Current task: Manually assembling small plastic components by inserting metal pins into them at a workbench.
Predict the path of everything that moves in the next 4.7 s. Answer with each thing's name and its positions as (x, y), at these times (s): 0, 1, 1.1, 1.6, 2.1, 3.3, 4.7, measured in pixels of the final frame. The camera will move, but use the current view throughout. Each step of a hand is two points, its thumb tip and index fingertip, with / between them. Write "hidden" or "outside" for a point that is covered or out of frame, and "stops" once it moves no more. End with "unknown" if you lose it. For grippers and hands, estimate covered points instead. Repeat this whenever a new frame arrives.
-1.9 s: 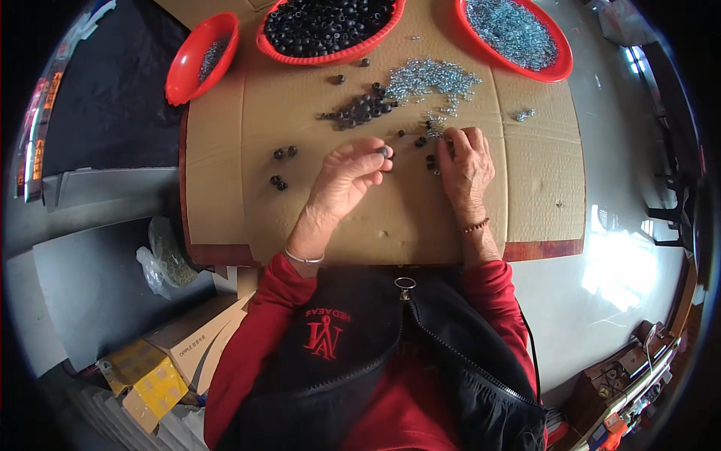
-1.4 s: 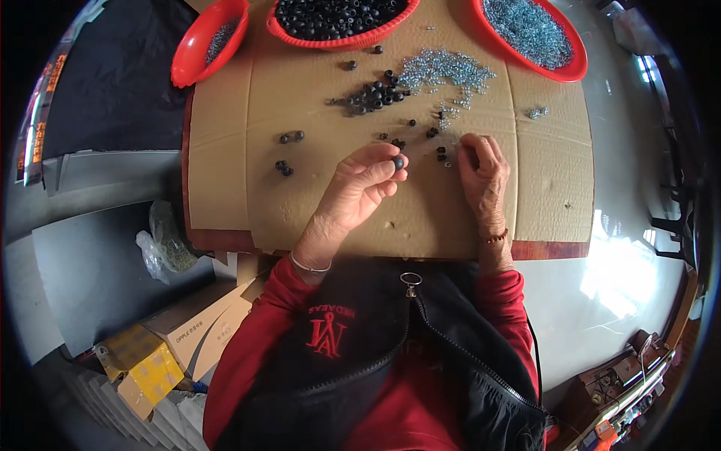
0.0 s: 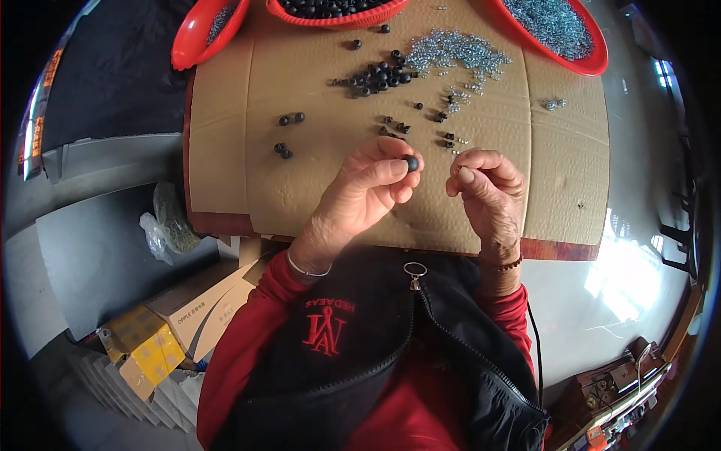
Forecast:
round black plastic shell: (411, 163) (417, 170) (418, 170) (420, 174) (417, 195) (396, 171) (416, 190)
small metal spring: (460, 168) (435, 174) (432, 175) (426, 180) hidden (396, 173) (418, 191)
small black plastic plunger: (447, 144) (447, 144) (447, 144) (447, 144) (447, 144) (439, 139) (438, 196)
left hand: (395, 166)/(401, 149) (397, 166)/(408, 153) (399, 166)/(409, 153) (405, 173)/(407, 159) (404, 196)/(411, 189) (378, 172)/(387, 162) (398, 187)/(410, 178)
right hand: (467, 175)/(465, 164) (440, 184)/(449, 176) (435, 187)/(444, 179) (426, 190)/(437, 185) (415, 206)/(429, 193) (440, 148)/(443, 135) (438, 207)/(446, 194)

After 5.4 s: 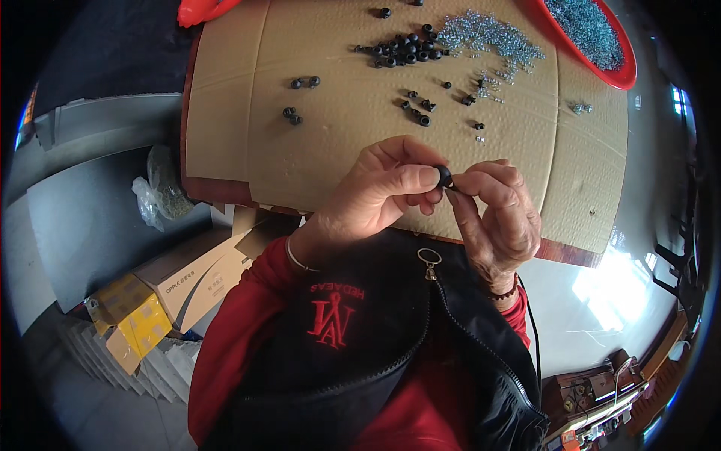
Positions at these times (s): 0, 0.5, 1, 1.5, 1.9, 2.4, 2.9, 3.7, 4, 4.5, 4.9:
round black plastic shell: (443, 176) (433, 186) (412, 235) (362, 169) (328, 128) (296, 91) stops
small black plastic plunger: (453, 186) (442, 194) (418, 237) hidden hidden hidden hidden hidden hidden hidden hidden
round black plastic shell: hidden hidden hidden hidden hidden hidden (419, 66) (410, 140) (416, 151) (422, 150) (427, 174)
small metal spring: (480, 139) (480, 139) (480, 139) (480, 139) (480, 139) (480, 139) (480, 139) (480, 139) (479, 142) (476, 147) (481, 178)
left hand: (426, 172)/(437, 163) (424, 180)/(435, 160) (411, 231)/(421, 187) (305, 103)/(302, 97) (346, 92)/(341, 81) (431, 61)/(429, 50) (425, 70)/(421, 59) (398, 142)/(407, 130) (405, 150)/(411, 140) (406, 150)/(415, 139) (410, 169)/(422, 154)
right hand: (453, 188)/(467, 179) (442, 209)/(443, 175) (419, 251)/(416, 224) (485, 166)/(487, 151) (505, 147)/(506, 137) (498, 142)/(498, 134) (492, 142)/(494, 132) (494, 152)/(498, 136) (493, 154)/(493, 139) (479, 150)/(477, 143) (488, 181)/(486, 167)

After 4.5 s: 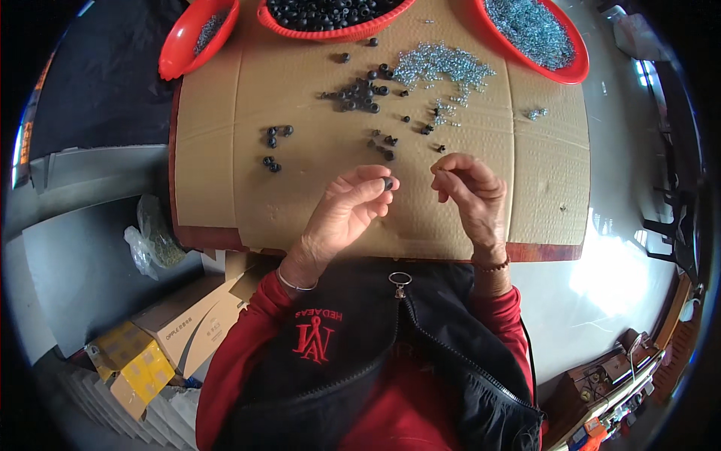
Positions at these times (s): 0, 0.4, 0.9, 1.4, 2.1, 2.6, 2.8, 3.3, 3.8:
round black plastic shell: (388, 183) (391, 205) (402, 202) (407, 205) (405, 223) (407, 222) (407, 220) (394, 206) (393, 205)
small metal spring: (437, 171) (440, 199) (446, 201) (418, 211) (414, 224) (406, 217) (403, 214) (396, 208) (396, 206)
small black plastic plunger: (440, 148) (440, 148) (440, 148) (440, 148) (440, 148) (440, 148) (440, 148) (440, 148) (434, 187)
left hand: (374, 186)/(381, 174) (375, 203)/(384, 188) (388, 202)/(395, 188) (394, 207)/(398, 194) (393, 223)/(400, 212) (396, 223)/(405, 216) (394, 224)/(402, 216) (382, 205)/(389, 196) (381, 203)/(386, 193)
right hand: (440, 174)/(437, 168) (448, 201)/(444, 189) (450, 203)/(450, 192) (420, 223)/(429, 217) (412, 238)/(424, 226) (410, 234)/(422, 226) (408, 228)/(416, 212) (454, 156)/(449, 140) (437, 192)/(439, 180)

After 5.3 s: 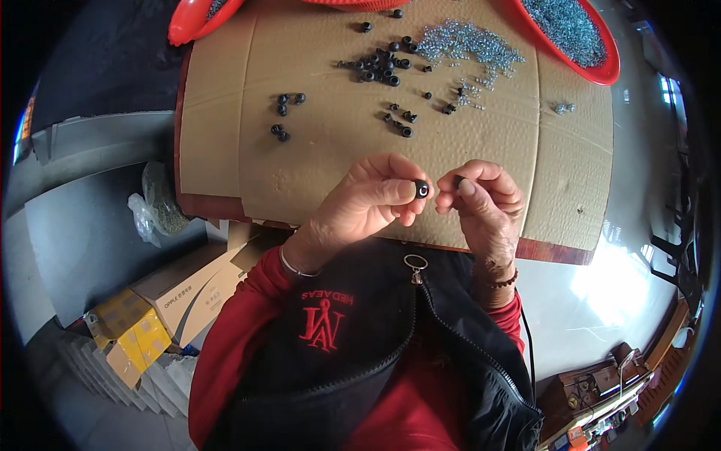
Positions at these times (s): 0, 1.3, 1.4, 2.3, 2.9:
round black plastic shell: (420, 188) (431, 196) (431, 196) (429, 210) (420, 217)
small black plastic plunger: (458, 182) (444, 203) (444, 203) (441, 215) (430, 227)
left hand: (405, 188)/(416, 176) (416, 191)/(424, 184) (416, 193)/(423, 184) (418, 215)/(421, 198) (413, 224)/(414, 159)
right hand: (468, 183)/(461, 170) (440, 213)/(458, 201) (439, 213)/(457, 201) (437, 230)/(447, 211) (430, 247)/(418, 201)

